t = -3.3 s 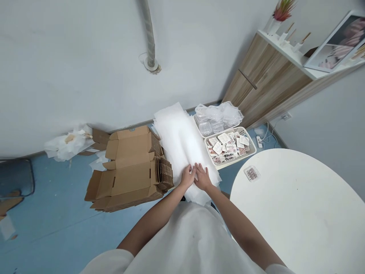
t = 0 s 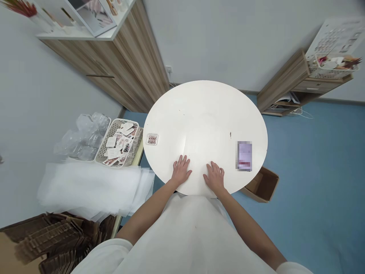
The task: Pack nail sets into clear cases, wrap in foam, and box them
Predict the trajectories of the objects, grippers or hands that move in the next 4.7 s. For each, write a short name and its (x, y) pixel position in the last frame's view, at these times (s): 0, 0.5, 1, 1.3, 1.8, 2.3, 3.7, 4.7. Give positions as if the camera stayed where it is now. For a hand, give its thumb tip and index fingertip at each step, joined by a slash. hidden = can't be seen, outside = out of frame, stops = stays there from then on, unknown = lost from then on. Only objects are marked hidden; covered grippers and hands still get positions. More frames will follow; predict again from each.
clear case with nail set: (152, 139) (152, 139) (153, 140) (169, 150) (199, 171) (199, 172) (197, 177) hidden
left hand: (190, 170)/(190, 161) (167, 158)/(164, 149) (149, 144)/(149, 140) (164, 155)/(164, 149) (193, 174)/(194, 168) (194, 179)/(194, 171) (188, 183)/(195, 177) (190, 164)/(190, 157)
right hand: (206, 174)/(207, 165) (180, 162)/(180, 154) (151, 149)/(157, 141) (170, 160)/(173, 150) (207, 180)/(204, 172) (206, 184)/(204, 174) (201, 179)/(201, 177) (205, 166)/(203, 164)

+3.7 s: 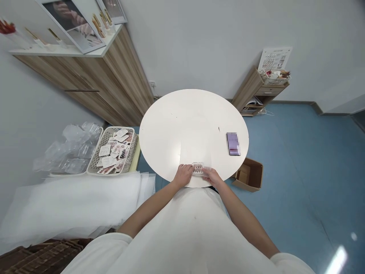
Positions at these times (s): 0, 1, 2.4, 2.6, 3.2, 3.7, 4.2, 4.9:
clear case with nail set: (197, 168) hidden hidden (193, 163) (194, 161) (195, 162) (193, 163) (190, 165)
left hand: (190, 175)/(196, 168) (190, 157)/(188, 152) (189, 170)/(191, 167) (183, 162)/(181, 165) (181, 161)/(180, 152) (191, 172)/(195, 162) (193, 176)/(196, 163) (182, 168)/(175, 164)
right hand: (202, 169)/(201, 168) (203, 157)/(200, 157) (199, 169)/(198, 168) (199, 161)/(199, 160) (203, 162)/(207, 155) (202, 163)/(204, 159) (199, 164)/(197, 163) (196, 168)/(196, 159)

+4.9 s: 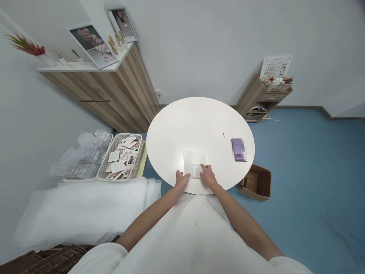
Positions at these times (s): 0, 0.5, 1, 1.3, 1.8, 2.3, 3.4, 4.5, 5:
white foam wrap sheet: (194, 167) (195, 165) (195, 164) (196, 165) (197, 168) (197, 165) (160, 146) (157, 144) (157, 144)
left hand: (189, 174)/(181, 170) (196, 176)/(197, 175) (195, 179)/(198, 169) (194, 176)/(197, 167) (195, 175)/(195, 169) (192, 171)/(191, 167) (156, 152)/(155, 149) (160, 179)/(159, 176) (118, 235)/(116, 224)
right hand: (202, 174)/(201, 165) (199, 177)/(197, 168) (199, 176)/(199, 165) (198, 185)/(195, 169) (202, 172)/(200, 173) (202, 166)/(202, 158) (161, 154)/(163, 146) (173, 174)/(173, 164) (145, 207)/(141, 204)

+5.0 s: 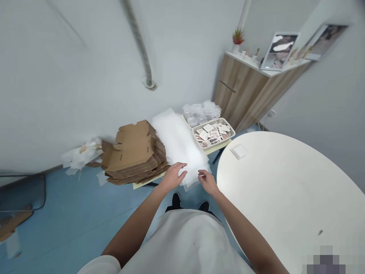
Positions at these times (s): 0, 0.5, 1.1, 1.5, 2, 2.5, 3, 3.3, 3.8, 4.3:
brown cardboard mailer box: (130, 148) (139, 148) (139, 145) (141, 145) (142, 147) (156, 148) (220, 162) (242, 183) (247, 197) (254, 196)
left hand: (185, 172)/(188, 166) (138, 165)/(138, 159) (133, 161)/(136, 164) (129, 160)/(133, 163) (130, 164)/(135, 165) (153, 170)/(157, 166) (194, 172)/(187, 155) (225, 182)/(227, 172) (232, 183)/(236, 179) (237, 184)/(239, 173)
right hand: (199, 176)/(197, 172) (148, 152)/(151, 145) (145, 146)/(146, 138) (137, 169)/(141, 166) (144, 153)/(155, 143) (168, 154)/(171, 144) (244, 190)/(249, 178) (264, 218)/(271, 211) (268, 233)/(261, 225) (272, 236)/(284, 236)

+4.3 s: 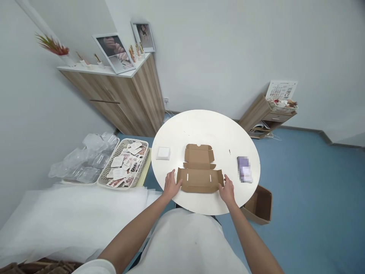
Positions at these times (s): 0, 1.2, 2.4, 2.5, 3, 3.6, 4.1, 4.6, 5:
brown cardboard mailer box: (199, 170) (198, 178) stops
left hand: (181, 181)/(176, 171) (191, 198)/(194, 172) (177, 191)/(176, 181) (177, 190)/(177, 183) (189, 193)/(184, 184) (181, 189)/(181, 184) (187, 204)/(187, 176) (188, 203)/(187, 176) (191, 206)/(188, 179)
right hand: (220, 184)/(224, 175) (212, 179)/(208, 176) (205, 203)/(205, 179) (205, 203)/(205, 179) (202, 202)/(203, 179) (200, 206)/(201, 180) (201, 205)/(201, 179) (215, 191)/(218, 183) (210, 191)/(211, 186)

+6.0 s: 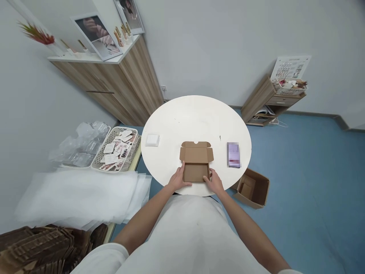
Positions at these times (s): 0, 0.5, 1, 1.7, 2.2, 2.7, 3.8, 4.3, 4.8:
white foam wrap sheet: (152, 140) (152, 140) (152, 140) (152, 140) (152, 139) (158, 151) (200, 161) (193, 163) (193, 163)
brown cardboard mailer box: (196, 163) (197, 156) (200, 153) (200, 152) (200, 152) (200, 152) (200, 152) (200, 153) (192, 153)
left hand: (192, 185)/(184, 162) (189, 176)/(186, 166) (191, 176)/(187, 162) (155, 161)/(152, 156) (149, 145)/(148, 140) (154, 154)/(154, 153) (199, 170)/(197, 167) (189, 170)/(188, 161) (181, 171)/(181, 162)
right hand: (206, 177)/(209, 169) (205, 175)/(209, 167) (206, 172)/(213, 164) (168, 164)/(170, 159) (152, 144)/(158, 141) (162, 154)/(165, 153) (203, 170)/(201, 165) (210, 168)/(213, 163) (200, 169)/(202, 164)

